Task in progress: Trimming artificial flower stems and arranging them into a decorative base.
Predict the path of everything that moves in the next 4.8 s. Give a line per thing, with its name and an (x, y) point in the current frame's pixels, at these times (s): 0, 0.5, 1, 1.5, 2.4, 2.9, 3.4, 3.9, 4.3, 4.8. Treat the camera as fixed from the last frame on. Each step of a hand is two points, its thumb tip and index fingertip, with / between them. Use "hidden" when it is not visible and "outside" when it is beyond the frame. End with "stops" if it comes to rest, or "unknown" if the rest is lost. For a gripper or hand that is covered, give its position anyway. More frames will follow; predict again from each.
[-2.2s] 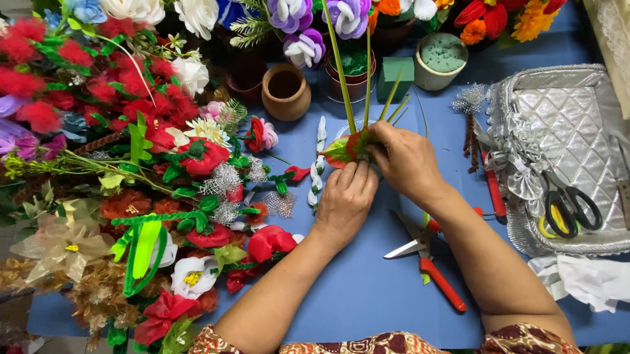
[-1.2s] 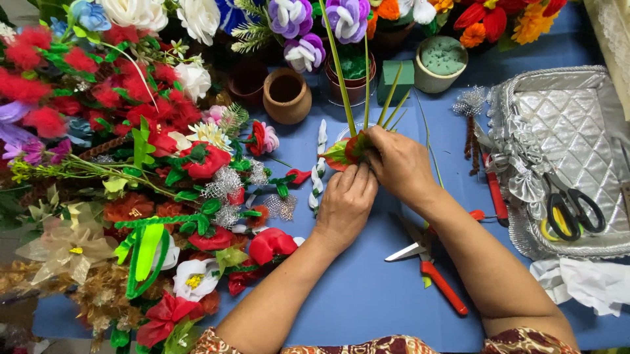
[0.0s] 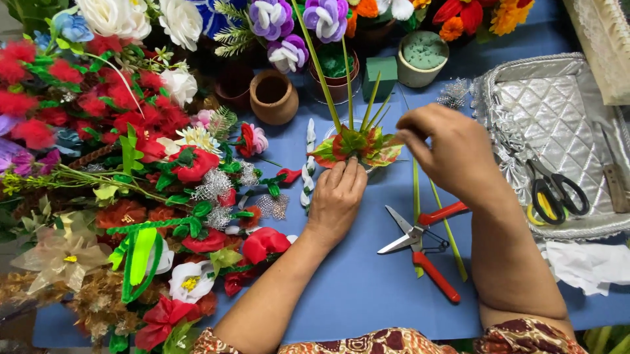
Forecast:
right hand: (401, 129)/(400, 123) (382, 134)/(387, 128) (379, 135)/(384, 132) (382, 133)/(385, 130) (400, 161)/(402, 159) (387, 146)/(389, 141) (382, 141)/(377, 135) (385, 140)/(379, 135) (383, 143)/(378, 137) (380, 144)/(374, 138)

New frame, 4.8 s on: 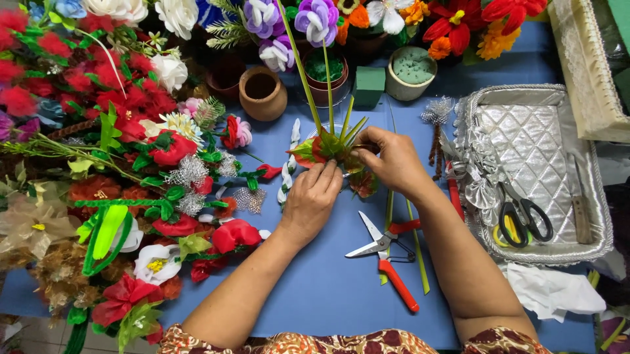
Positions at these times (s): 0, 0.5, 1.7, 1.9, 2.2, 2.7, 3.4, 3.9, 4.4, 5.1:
large green-red artificial leaf: (350, 157) (347, 152) (349, 151) (348, 151) (347, 150) (349, 153) (350, 152) (350, 149) (343, 142) (337, 141)
right hand: (358, 151)/(354, 144) (349, 145)/(353, 137) (348, 147)/(358, 142) (349, 143)/(360, 141) (345, 142)/(355, 145) (339, 150)/(348, 142) (356, 146)/(353, 137) (355, 142)/(354, 135) (347, 139)/(344, 131) (343, 137)/(338, 128)

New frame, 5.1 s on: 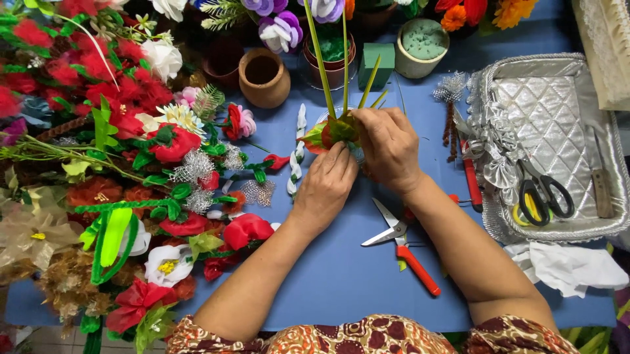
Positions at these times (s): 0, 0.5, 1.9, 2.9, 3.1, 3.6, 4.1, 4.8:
large green-red artificial leaf: (349, 125) (365, 134) (355, 125) (351, 118) stops
small red-green artificial leaf: hidden (373, 172) (373, 172) (377, 166) (383, 167) (370, 147) (369, 142) (358, 135)
right hand: (358, 120)/(353, 111) (398, 121)/(403, 108) (367, 123)/(366, 115) (375, 181)/(375, 153) (380, 181)/(383, 164) (368, 146)/(368, 138) (366, 141)/(370, 133) (366, 138)/(366, 133)

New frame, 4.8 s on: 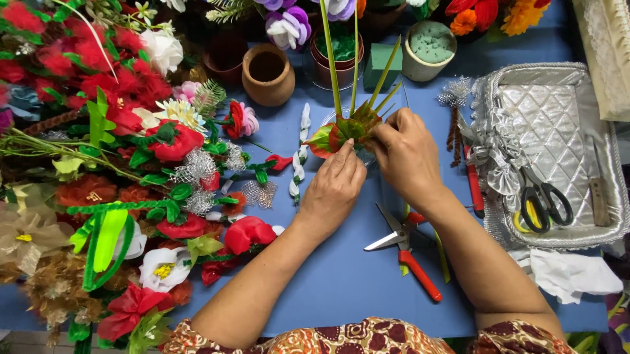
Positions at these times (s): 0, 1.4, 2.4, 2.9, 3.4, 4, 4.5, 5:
left hand: (354, 164)/(358, 160) (354, 164)/(359, 159) (355, 168)/(359, 161) (354, 168)/(357, 162) (344, 177)/(346, 185) (353, 170)/(356, 159) (349, 171)/(353, 159) (318, 157)/(309, 147)
right hand: (373, 140)/(374, 136) (366, 137)/(372, 140) (419, 114)/(427, 114) (381, 130)/(377, 128) (327, 147)/(323, 147) (368, 165)/(354, 149) (368, 166)/(356, 155) (369, 174)/(354, 152)

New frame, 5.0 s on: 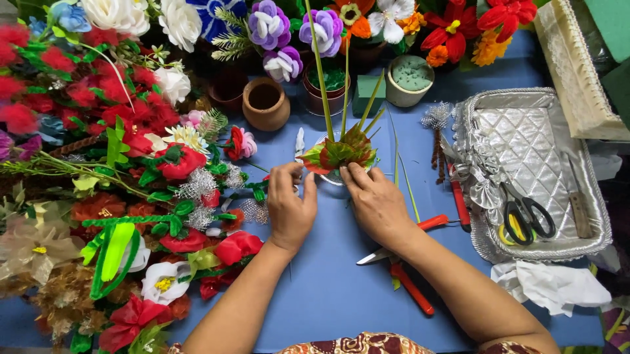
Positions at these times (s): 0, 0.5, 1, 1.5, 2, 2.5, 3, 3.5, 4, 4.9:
pointed green-red artificial leaf: (315, 158) (314, 157) (318, 150) (324, 150) (323, 153) (326, 152) stops
left hand: (309, 175)/(301, 166) (316, 161)/(313, 157) (317, 145)/(319, 151) (328, 160)/(326, 150) (325, 159)/(326, 153) stops

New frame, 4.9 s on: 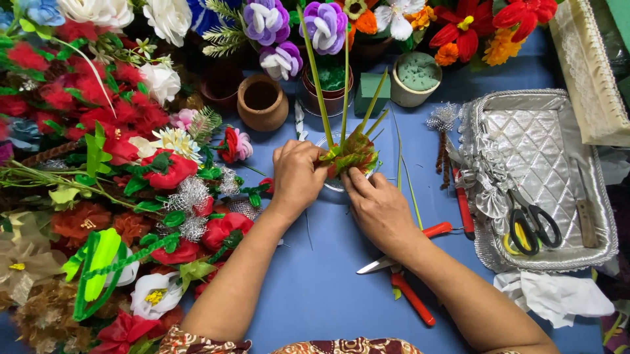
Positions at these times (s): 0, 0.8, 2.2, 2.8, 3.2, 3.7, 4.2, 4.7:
left hand: (330, 164)/(327, 159) (323, 154)/(323, 151) (332, 167)/(328, 163) (331, 162)/(323, 150) (331, 166)/(326, 155) (324, 170)/(312, 149) (339, 195)/(347, 178) (336, 196)/(346, 177)

